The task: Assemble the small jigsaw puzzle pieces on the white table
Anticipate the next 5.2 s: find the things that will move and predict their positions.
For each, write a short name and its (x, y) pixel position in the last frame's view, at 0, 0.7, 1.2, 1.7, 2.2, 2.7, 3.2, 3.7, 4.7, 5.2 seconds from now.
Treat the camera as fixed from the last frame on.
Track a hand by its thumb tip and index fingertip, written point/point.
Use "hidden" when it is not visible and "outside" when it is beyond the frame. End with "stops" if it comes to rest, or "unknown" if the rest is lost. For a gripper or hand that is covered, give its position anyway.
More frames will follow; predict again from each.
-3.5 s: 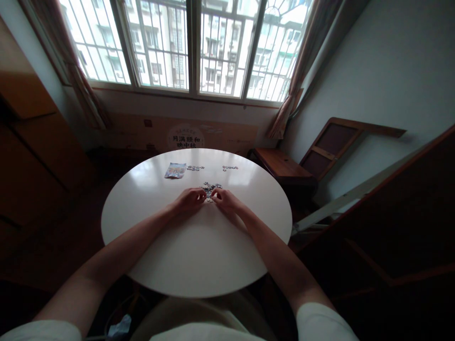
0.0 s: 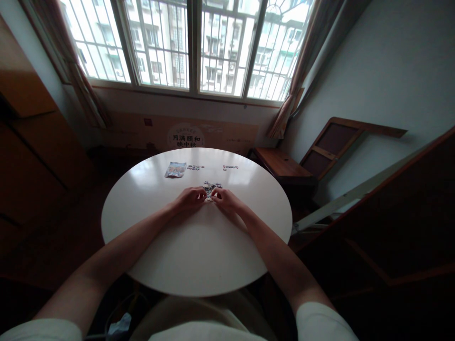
small jigsaw puzzle piece: hidden hidden hidden hidden (213, 191) (214, 190) (213, 191) (238, 185) (231, 176) (230, 174)
right hand: (212, 199)/(212, 198) (212, 198)/(211, 198) (213, 197)/(212, 197) (214, 197)/(212, 196) (213, 195)/(212, 194) (214, 193)/(212, 193) (213, 195)/(212, 194) (238, 187)/(240, 187) (229, 180)/(228, 180) (228, 179)/(229, 179)

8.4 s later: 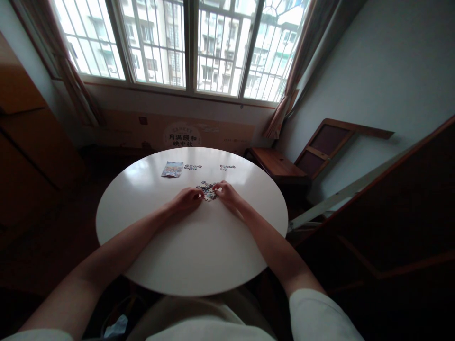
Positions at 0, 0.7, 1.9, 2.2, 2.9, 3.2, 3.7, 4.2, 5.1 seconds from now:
small jigsaw puzzle piece: (215, 187) (205, 187) stops
right hand: (216, 191)/(212, 190) (206, 190)/(205, 187) (209, 190)/(208, 189) stops

